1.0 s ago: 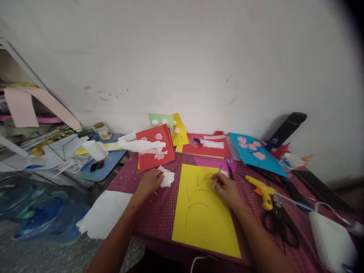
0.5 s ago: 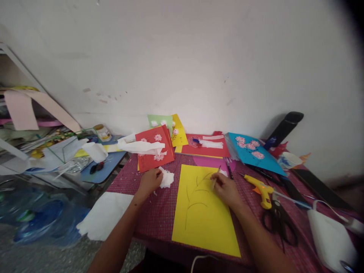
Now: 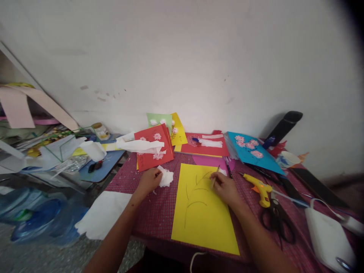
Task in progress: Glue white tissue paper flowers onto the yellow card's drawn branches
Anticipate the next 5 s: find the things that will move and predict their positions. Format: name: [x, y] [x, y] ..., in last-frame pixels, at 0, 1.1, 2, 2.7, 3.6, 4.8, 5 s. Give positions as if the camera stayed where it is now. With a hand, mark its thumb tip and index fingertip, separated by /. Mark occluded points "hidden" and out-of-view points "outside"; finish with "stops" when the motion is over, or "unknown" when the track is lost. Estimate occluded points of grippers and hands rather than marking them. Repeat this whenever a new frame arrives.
pile of white tissue pieces: [166, 177] [163, 171] [167, 176] [163, 169] [195, 160] stops
left hand: [161, 173]/[160, 178] [158, 175]/[164, 165] [159, 180]/[168, 171] [157, 172]/[163, 164] [191, 167]/[194, 156] [193, 168]/[195, 162] [192, 168]/[195, 161]

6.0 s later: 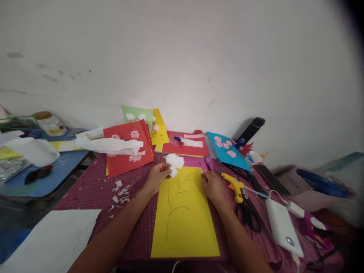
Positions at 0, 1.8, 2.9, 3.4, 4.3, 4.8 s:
thin wooden pencil: [202, 168] [203, 176] stops
small white tissue square: [173, 171] [184, 176] [174, 173] stops
yellow hot glue gun: [234, 184] [234, 184] [234, 183] [241, 178] [212, 190] [208, 188]
left hand: [172, 170]/[170, 166] [175, 157]/[173, 153] [173, 174]/[171, 177] stops
right hand: [205, 178]/[201, 177] [190, 179]/[189, 182] [238, 193]/[240, 196] [239, 190]/[242, 190] [209, 199]/[211, 202] [205, 199]/[206, 200]

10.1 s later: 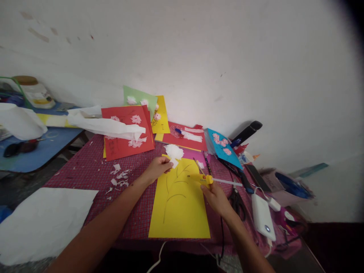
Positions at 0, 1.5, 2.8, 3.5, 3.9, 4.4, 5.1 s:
right hand: [202, 186]/[199, 179] [205, 185]/[201, 178] [203, 186]/[203, 190] [205, 187]/[201, 182] [207, 186]/[203, 183] [206, 186]/[203, 186] [206, 187]/[202, 181]

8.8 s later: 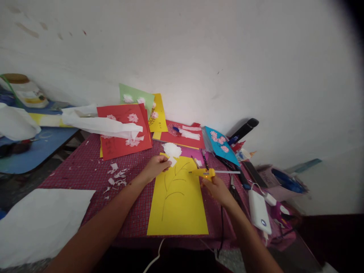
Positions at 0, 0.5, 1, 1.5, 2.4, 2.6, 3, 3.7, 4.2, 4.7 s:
thin wooden pencil: [197, 165] [197, 165] [197, 165] [197, 165] [197, 165] [197, 165] [197, 165] [199, 165] [195, 170] [191, 159]
yellow hot glue gun: [205, 173] [204, 173] [217, 173] [210, 173] [218, 172] [222, 172] [218, 171] [222, 171] stops
right hand: [204, 179]/[202, 184] [204, 181]/[202, 180] [212, 180]/[211, 181] [209, 176]/[207, 180] [216, 181]/[220, 183] [219, 180]/[223, 183] [214, 179]/[219, 180] [205, 172]/[205, 176] [203, 180]/[198, 177] [206, 158]/[201, 159]

